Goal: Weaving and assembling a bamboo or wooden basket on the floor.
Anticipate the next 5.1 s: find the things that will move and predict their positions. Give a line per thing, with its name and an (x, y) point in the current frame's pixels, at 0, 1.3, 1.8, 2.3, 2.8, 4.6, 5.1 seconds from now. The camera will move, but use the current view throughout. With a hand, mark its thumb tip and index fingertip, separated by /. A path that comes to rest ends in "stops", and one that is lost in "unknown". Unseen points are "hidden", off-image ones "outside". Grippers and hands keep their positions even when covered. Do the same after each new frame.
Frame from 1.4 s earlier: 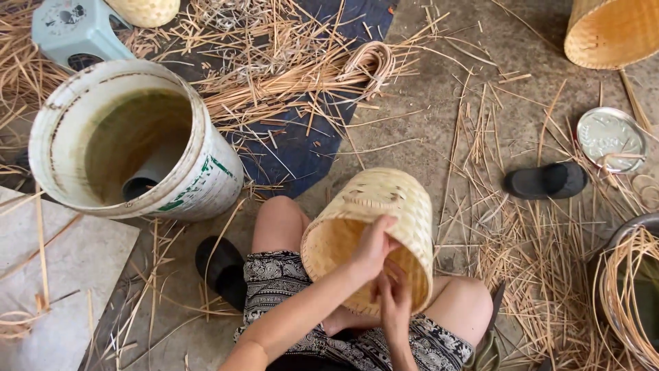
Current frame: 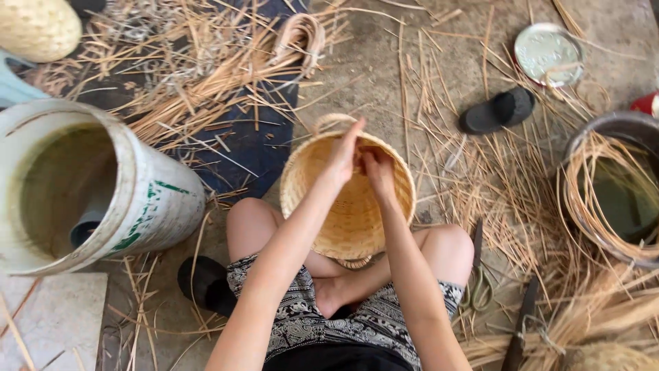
woven bamboo basket with handles: (347, 194) (329, 208) (340, 276) (368, 274) (357, 274) (340, 276) (330, 272)
thin rattan binding strip: hidden hidden (343, 356) hidden hidden hidden (364, 280)
left hand: (362, 122)/(361, 127) (330, 208)/(332, 212) (337, 253)/(362, 211) (365, 291)/(392, 232) (376, 275)/(377, 273) (367, 268)/(373, 272) (333, 235)/(345, 237)
right hand: (366, 150)/(361, 150) (457, 186)/(484, 167) (386, 200)/(387, 209) (399, 252)/(397, 249) (403, 239)/(399, 242) (387, 342)/(395, 349) (405, 282)/(403, 268)

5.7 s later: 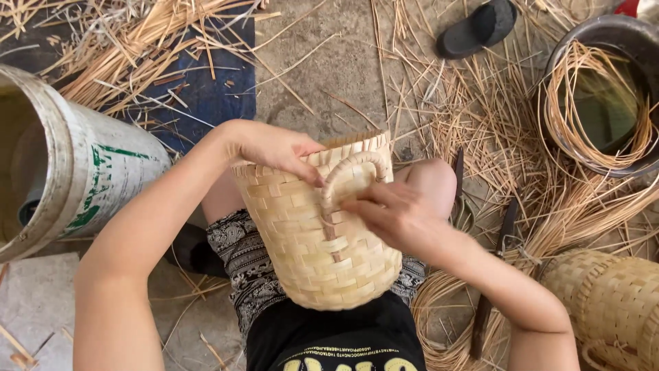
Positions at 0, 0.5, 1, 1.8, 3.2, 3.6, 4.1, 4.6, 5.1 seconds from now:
woven bamboo basket with handles: (321, 222) (323, 122) (335, 148) (341, 137) (284, 95) (281, 91) (295, 98) (340, 141) (344, 140)
thin rattan binding strip: (335, 213) (330, 177) (328, 158) hidden hidden hidden hidden hidden hidden
left hand: (320, 182)/(331, 180) (322, 198)/(325, 191) (324, 215)/(328, 197) (330, 227)/(334, 210) (321, 166)/(317, 167) (323, 159)/(321, 155) (334, 172)/(331, 168) (336, 205)/(339, 195) (339, 206)/(342, 197)
right hand: (355, 217)/(346, 203) (327, 170)/(337, 170) (326, 180)/(333, 182) (336, 178)/(339, 176) (341, 182)/(344, 172) (325, 170)/(327, 173) (406, 179)/(404, 173) (337, 181)/(337, 179) (322, 176)/(324, 177)

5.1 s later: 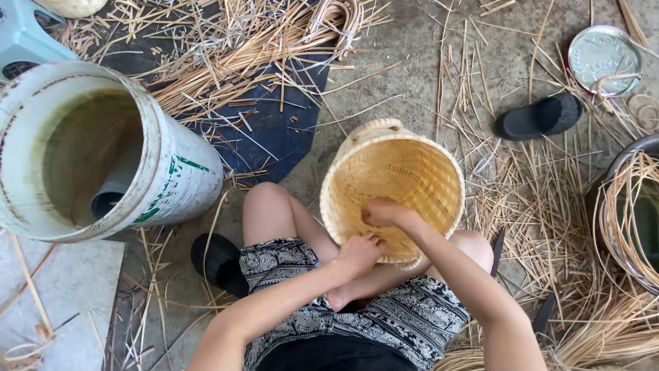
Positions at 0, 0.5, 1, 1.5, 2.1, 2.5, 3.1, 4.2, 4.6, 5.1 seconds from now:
woven bamboo basket with handles: (391, 194) (383, 198) (346, 151) (372, 210) (379, 205) (382, 203) (381, 203) (370, 209) (372, 209) (380, 187)
thin rattan binding strip: hidden hidden (375, 242) (387, 228) (386, 232) (389, 229) (378, 234) (378, 223) (381, 225) (383, 219)
left hand: (372, 256)/(377, 247) (366, 256)/(371, 247) (375, 216)/(370, 214) (359, 205)/(367, 196) (352, 205)/(363, 203) (355, 208)/(365, 202) (354, 210)/(364, 206) (354, 210)/(366, 212) (358, 213)/(367, 215) (362, 216)/(370, 206)
right hand: (362, 222)/(363, 222) (368, 230)/(370, 230) (371, 192)/(369, 183) (376, 230)/(381, 220) (376, 238)/(381, 227) (384, 231)/(382, 230) (370, 229)/(377, 231) (373, 228)/(371, 225) (384, 236)/(385, 228) (404, 212)/(397, 209)

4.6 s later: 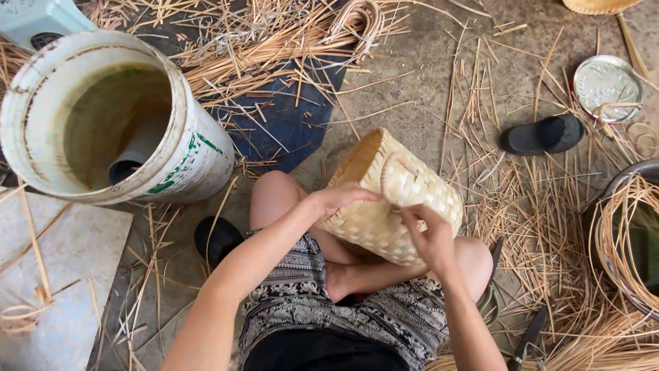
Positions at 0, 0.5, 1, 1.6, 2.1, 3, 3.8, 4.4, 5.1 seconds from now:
woven bamboo basket with handles: (391, 196) (401, 175) (402, 161) (401, 165) (380, 174) (392, 255) (407, 244) (406, 164) (393, 193)
left hand: (378, 198)/(384, 203) (382, 200)/(389, 194) (378, 195)/(385, 191) (384, 206)/(390, 202) (382, 225)/(368, 222) (389, 246)/(424, 219) (400, 257)/(449, 222) (389, 236)/(399, 220) (363, 251)/(375, 230)
right hand: (402, 220)/(403, 213) (424, 198)/(417, 195) (413, 202)/(414, 207) (411, 202)/(414, 204) (422, 218)/(427, 213) (404, 231)/(393, 222) (416, 237)/(406, 230) (404, 209)/(412, 213) (385, 226)/(388, 233)

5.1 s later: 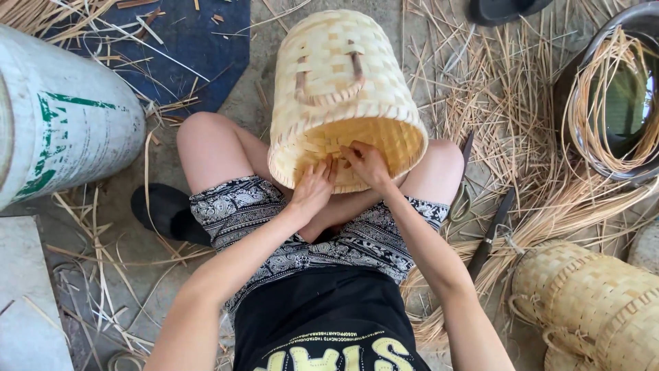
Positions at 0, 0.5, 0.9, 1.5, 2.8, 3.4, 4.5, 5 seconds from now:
woven bamboo basket with handles: (345, 103) (349, 111) (348, 108) (357, 103) (358, 106) (354, 111) (314, 80) outside
left hand: (323, 179)/(332, 153) (333, 192)/(338, 171) (334, 188)/(338, 168) (338, 185)/(341, 166) (334, 189)/(342, 170) (342, 192)/(342, 172) (261, 95)/(272, 79) (253, 57)/(245, 45)
right hand: (342, 148)/(347, 153) (344, 160)/(345, 157) (346, 165)/(347, 161) (354, 166)/(353, 164) (349, 168)/(352, 164) (323, 150)/(327, 147) unknown

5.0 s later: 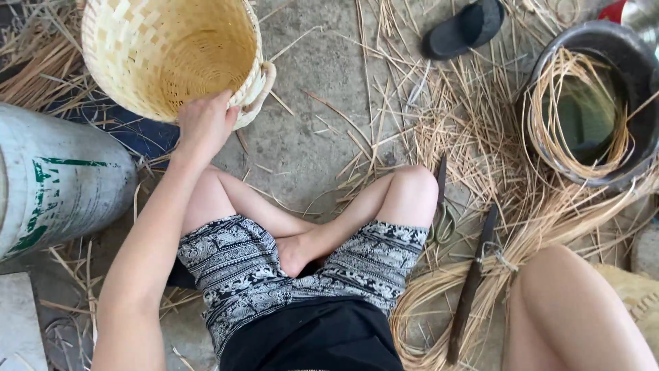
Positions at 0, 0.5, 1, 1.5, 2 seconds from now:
woven bamboo basket with handles: (175, 57) (303, 156) (343, 213) (353, 214) (352, 214)
left hand: (235, 107)/(228, 99) (269, 135)/(280, 81) (329, 206)/(323, 129) (325, 206)/(321, 129) (316, 207)/(318, 135)

